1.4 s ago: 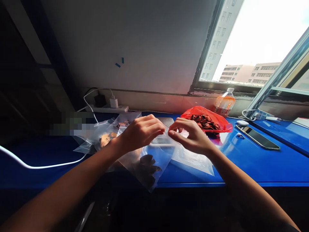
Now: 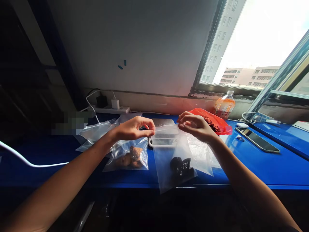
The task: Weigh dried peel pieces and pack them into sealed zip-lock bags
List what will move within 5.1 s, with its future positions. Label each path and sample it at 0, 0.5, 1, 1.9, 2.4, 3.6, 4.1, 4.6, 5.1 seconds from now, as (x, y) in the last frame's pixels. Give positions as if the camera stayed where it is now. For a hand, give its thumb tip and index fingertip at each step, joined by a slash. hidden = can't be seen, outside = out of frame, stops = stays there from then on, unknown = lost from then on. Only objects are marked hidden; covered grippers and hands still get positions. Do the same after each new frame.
clear zip-lock bag: (171, 158) (169, 166) (166, 163) (172, 117) (232, 122) (228, 117) (215, 110) (200, 107) (179, 103)
bunch of dark dried peel pieces: (182, 169) (178, 175) (174, 172) (180, 132) (236, 136) (243, 123) (222, 113) hidden hidden
left hand: (155, 134)/(154, 136) (162, 137)/(163, 138) (159, 132)/(161, 133) (149, 110)/(149, 111) (196, 111)/(197, 111) (180, 108)/(179, 110) (137, 115)/(139, 116) (136, 116)/(138, 116) (150, 121)/(151, 122)
right hand: (179, 129)/(180, 129) (171, 136)/(172, 137) (168, 134)/(168, 131) (178, 130)/(176, 127) (229, 134)/(234, 133) (238, 121)/(241, 116) (226, 110)/(225, 103) unknown

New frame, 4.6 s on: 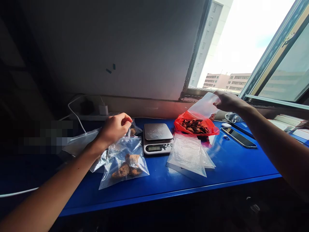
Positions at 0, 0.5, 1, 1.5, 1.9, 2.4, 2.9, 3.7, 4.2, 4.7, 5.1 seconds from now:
clear zip-lock bag: (192, 112) (174, 109) (170, 114) (164, 119) (163, 122) (159, 139) (163, 163) (165, 162) (165, 152) (160, 154) (162, 162)
left hand: (130, 123)/(132, 123) (146, 128)/(146, 129) (147, 128)/(148, 130) (143, 123)/(142, 127) (140, 126)/(139, 128) (140, 123)/(138, 127) (151, 138)/(152, 142) (151, 136)/(153, 140) (150, 133)/(149, 135) (145, 128)/(143, 131) (150, 135)/(149, 138)

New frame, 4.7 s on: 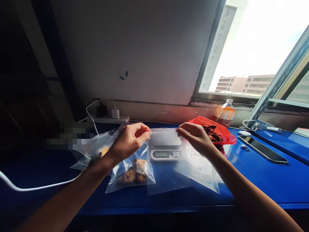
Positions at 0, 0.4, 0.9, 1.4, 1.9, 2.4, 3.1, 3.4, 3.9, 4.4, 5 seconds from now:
clear zip-lock bag: (168, 161) (169, 170) (174, 172) (169, 179) (169, 184) (167, 184) (167, 192) (167, 195) (165, 195) (164, 191) (164, 189)
left hand: (152, 132)/(151, 135) (157, 140)/(157, 143) (158, 143)/(160, 144) (163, 143)/(163, 144) (165, 144)/(164, 145) (163, 146)/(164, 146) (165, 152)/(168, 153) (168, 156)/(168, 159) (168, 159)/(169, 164) (168, 156)/(172, 151) (166, 153)/(171, 151)
right hand: (178, 131)/(176, 134) (175, 139)/(174, 139) (175, 141)/(173, 142) (173, 145)/(171, 145) (171, 145)/(169, 146) (170, 147)/(168, 147) (174, 149)/(168, 148) (172, 160)/(170, 157) (174, 160)/(171, 153) (175, 152)/(173, 146) (173, 148)/(174, 144)

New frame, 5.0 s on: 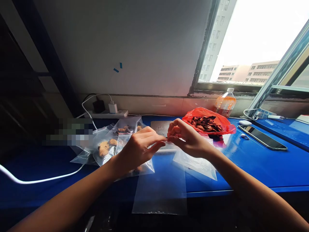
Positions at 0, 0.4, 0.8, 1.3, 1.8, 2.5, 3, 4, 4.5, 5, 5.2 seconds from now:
clear zip-lock bag: (161, 178) (159, 177) (159, 177) (160, 179) (158, 176) (153, 180) (156, 178) (159, 178) (159, 181) (162, 187) (163, 183)
left hand: (163, 145)/(167, 142) (163, 143)/(167, 138) (162, 144)/(164, 145) (164, 146)/(166, 147) (162, 144)/(167, 142) (161, 141)/(164, 140) (161, 141)/(161, 141) (159, 141)/(158, 143) (160, 141)/(157, 144) (160, 144)/(159, 147) (159, 143)/(158, 146)
right hand: (169, 139)/(171, 135) (168, 141)/(169, 136) (169, 144)/(166, 137) (168, 139)/(167, 137) (170, 144)/(166, 135) (168, 143)/(166, 135) (168, 141)/(164, 134) (171, 142)/(166, 135) (172, 143)/(166, 138) (168, 147)/(165, 149) (169, 144)/(167, 147)

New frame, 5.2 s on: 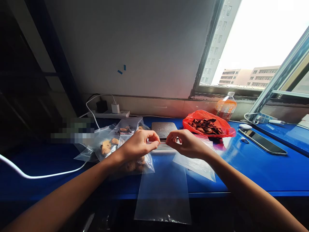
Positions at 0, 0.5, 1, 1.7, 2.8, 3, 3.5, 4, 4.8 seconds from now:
clear zip-lock bag: (163, 182) (161, 182) (165, 181) (168, 181) (175, 184) (177, 185) (172, 188) (175, 189) (171, 190)
left hand: (160, 143)/(159, 146) (163, 143)/(162, 146) (164, 143)/(164, 146) (163, 145)/(162, 147) (154, 153)/(161, 151) (155, 154)/(160, 152) (162, 147)/(157, 155) (158, 152)/(157, 156) (163, 148)/(158, 156)
right hand: (170, 145)/(167, 147) (168, 144)/(167, 147) (167, 145)/(165, 147) (167, 145)/(165, 147) (165, 146)/(164, 149) (165, 147)/(163, 150) (165, 150)/(161, 151) (164, 151)/(161, 147) (163, 151)/(161, 148)

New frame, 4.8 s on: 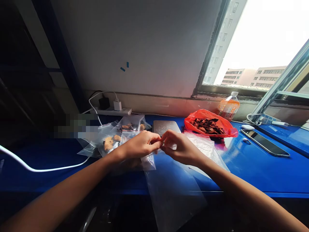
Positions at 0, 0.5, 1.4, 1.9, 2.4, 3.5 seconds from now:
clear zip-lock bag: (172, 187) (172, 183) (168, 180) (164, 182) (163, 177) (164, 170)
left hand: (165, 146)/(159, 153) (164, 145)/(162, 145) (161, 142)/(157, 145) (162, 142)/(161, 144) (163, 139)/(161, 142) (158, 140)/(158, 143)
right hand: (164, 149)/(162, 145) (167, 146)/(165, 148) (168, 144)/(167, 145) (166, 145)/(164, 146) (166, 141)/(166, 144) (170, 140)/(171, 144)

